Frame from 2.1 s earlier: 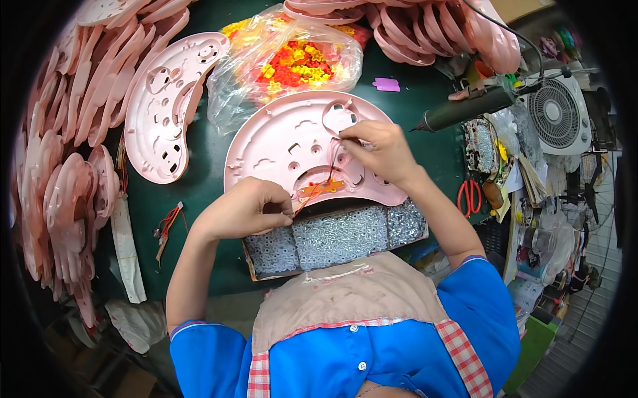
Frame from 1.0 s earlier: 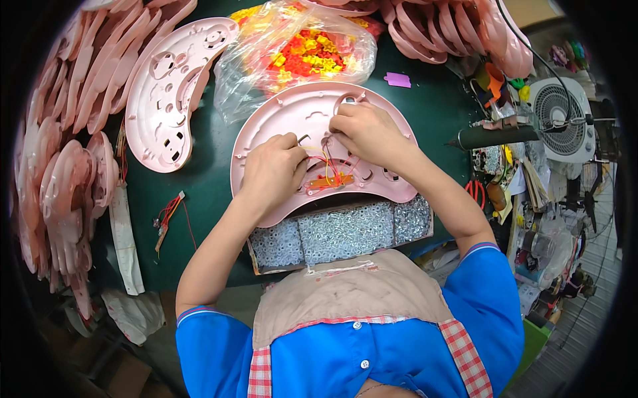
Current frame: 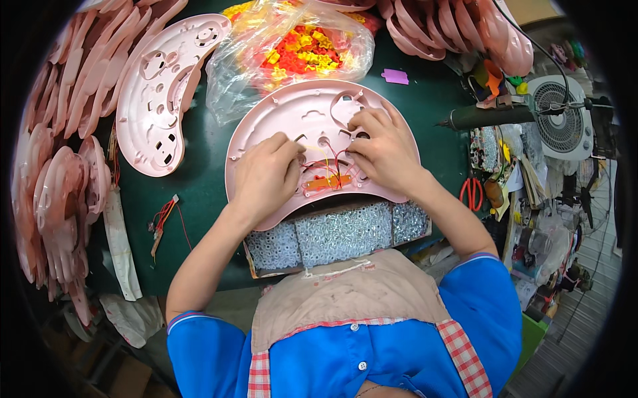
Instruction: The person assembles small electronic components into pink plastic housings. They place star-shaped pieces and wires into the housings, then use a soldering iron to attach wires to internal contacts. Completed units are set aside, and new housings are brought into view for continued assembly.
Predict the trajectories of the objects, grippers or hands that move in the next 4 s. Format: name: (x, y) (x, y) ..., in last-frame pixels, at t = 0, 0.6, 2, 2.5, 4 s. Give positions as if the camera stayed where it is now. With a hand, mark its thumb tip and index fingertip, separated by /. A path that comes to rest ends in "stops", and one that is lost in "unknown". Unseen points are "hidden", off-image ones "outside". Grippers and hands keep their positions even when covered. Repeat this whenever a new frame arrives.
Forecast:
pink plastic housing: (161, 92) (161, 92) (319, 141) stops
left hand: (296, 165)/(301, 154) (253, 149)/(238, 125) (299, 206)/(307, 195) (274, 94)/(278, 84) (309, 224)/(306, 217)
right hand: (354, 155)/(355, 151) (405, 140)/(410, 126) (325, 65)/(320, 59) (312, 64)/(313, 49) (338, 179)/(333, 173)

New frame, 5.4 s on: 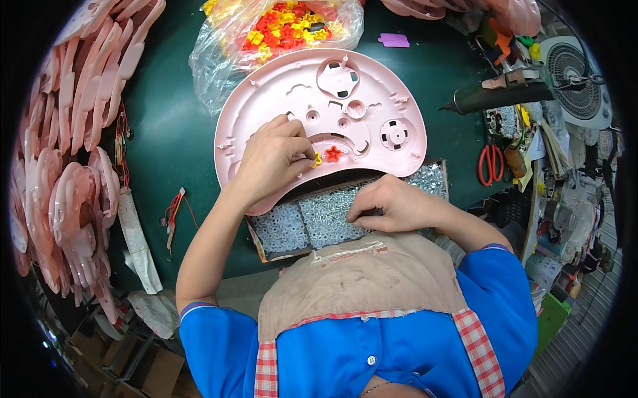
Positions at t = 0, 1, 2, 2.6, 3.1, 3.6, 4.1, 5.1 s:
dark green electric screwdriver: (498, 95) (498, 95) (520, 140) (478, 225) (472, 227) (459, 210) (473, 173) (480, 181)
orange circuit board with wires: (170, 229) (170, 229) (170, 229) (170, 229) (170, 229) (170, 229) (136, 225) (284, 138)
left hand: (304, 165)/(306, 157) (310, 154)/(311, 149) (351, 215)/(347, 211) (334, 214)/(331, 205) (333, 210)/(332, 201) (271, 206)/(253, 192) (140, 238)/(141, 239) (264, 145)/(265, 128)
right hand: (361, 226)/(352, 221) (344, 156)/(343, 149) (482, 138)/(506, 91) (421, 246)/(471, 197) (417, 245)/(467, 195) (413, 207)/(454, 152) (434, 169)/(463, 119) (413, 166)/(456, 129)

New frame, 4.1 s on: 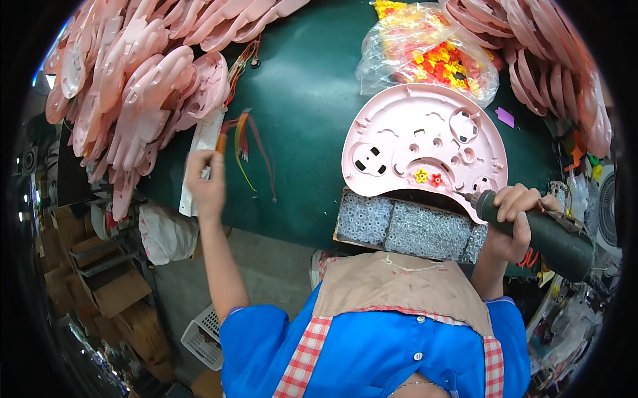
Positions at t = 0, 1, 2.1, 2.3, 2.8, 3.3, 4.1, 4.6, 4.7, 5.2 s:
dark green electric screwdriver: (538, 231) (541, 238) (529, 220) (503, 251) (533, 259) (532, 257) (520, 230) (501, 212) (505, 207) (536, 248)
orange circuit board with wires: (222, 141) (421, 147) (432, 179) (432, 175) (432, 175) (432, 175) (425, 177) stops
left hand: (216, 156)/(216, 158) (402, 143)/(406, 131) (425, 185)/(431, 172) (426, 214)/(432, 203) (427, 224)/(428, 215) (425, 220)/(430, 212) (410, 170)/(406, 163) (408, 175)/(405, 170) (411, 176)/(407, 169) (421, 229)/(424, 219)
right hand: (518, 218)/(546, 192) (508, 209)/(539, 198) (491, 201)/(503, 198) (461, 238)/(464, 244) (494, 256)/(532, 234) (500, 251)/(498, 256) (475, 200)/(509, 190) (458, 185)/(486, 172) (463, 184)/(493, 171) (496, 254)/(529, 225)

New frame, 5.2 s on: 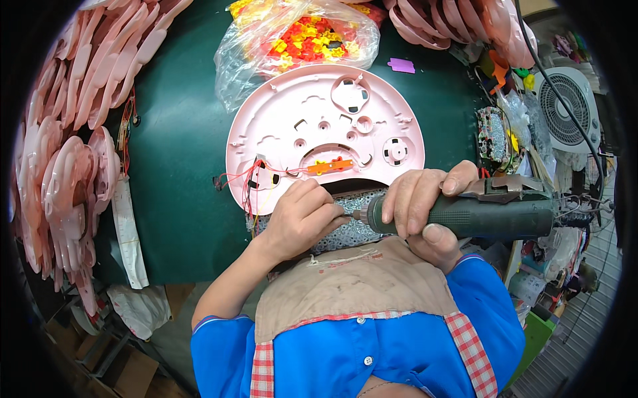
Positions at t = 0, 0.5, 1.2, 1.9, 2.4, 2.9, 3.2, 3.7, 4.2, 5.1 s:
dark green electric screwdriver: (469, 211) (400, 178) (488, 211) (522, 206) (518, 164) (528, 161) (494, 146) (458, 123) (495, 200) (525, 210)
left hand: (341, 220)/(338, 211) (314, 225)/(306, 215) (205, 184)/(209, 174) (355, 133)/(365, 121) (382, 168)/(384, 150) (378, 166)/(372, 154) (365, 152)/(362, 129) (360, 148)/(359, 131) (386, 188)/(390, 176) (412, 206)/(415, 190)
right hand: (418, 233)/(450, 186) (338, 177)/(360, 143) (429, 198)/(459, 165) (476, 194)/(506, 170) (477, 174)/(504, 145) (485, 176)/(512, 144) (429, 128)/(466, 107) (398, 112)/(419, 89) (441, 196)/(464, 173) (478, 210)/(503, 187)

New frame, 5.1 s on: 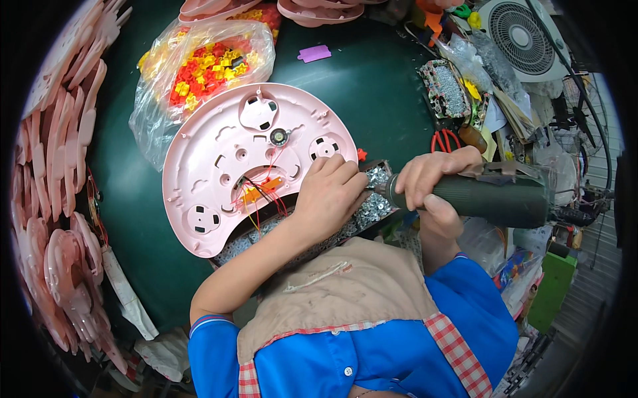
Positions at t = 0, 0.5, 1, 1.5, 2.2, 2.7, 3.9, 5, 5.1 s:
dark green electric screwdriver: (474, 194) (478, 191) (446, 189) (357, 106) (439, 52) (423, 56) stops
left hand: (364, 200)/(361, 183) (343, 206)/(327, 197) (304, 186)/(285, 173) (291, 172)/(269, 147) (263, 225)/(252, 224) (275, 237)/(268, 232) (237, 177)/(233, 175) (214, 178)/(211, 158) (195, 187)/(183, 168)
right hand: (420, 198)/(449, 160) (449, 216)/(473, 160) (414, 191)/(443, 121) (289, 117)/(305, 78) (418, 75)/(473, 61) (299, 177)/(295, 171) (265, 147)/(254, 145) (295, 171)/(264, 157) (300, 161)/(274, 141)

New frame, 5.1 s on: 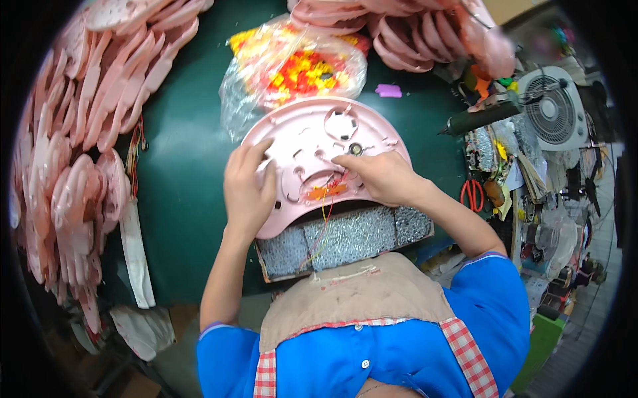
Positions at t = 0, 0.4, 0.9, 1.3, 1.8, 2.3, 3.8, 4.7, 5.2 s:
pink plastic housing: (321, 157) (292, 73) outside outside hidden hidden hidden hidden hidden
pink plastic housing: hidden hidden (151, 69) (165, 65) (322, 149) (320, 159) stops
left hand: (266, 170)/(262, 148) (156, 209)/(143, 174) (171, 142)/(162, 127) (152, 111)/(144, 107) (275, 222)/(286, 209) (298, 219)/(296, 213) (309, 196)/(296, 177) (311, 253)/(307, 247) (313, 199)/(313, 192)
right hand: (361, 177)/(344, 153) (418, 81)/(417, 71) outside (437, 15)/(429, 4) (397, 121)/(387, 102) (313, 89)/(312, 73) (339, 192)/(341, 183) (337, 237)/(332, 227) (341, 253)/(343, 245)

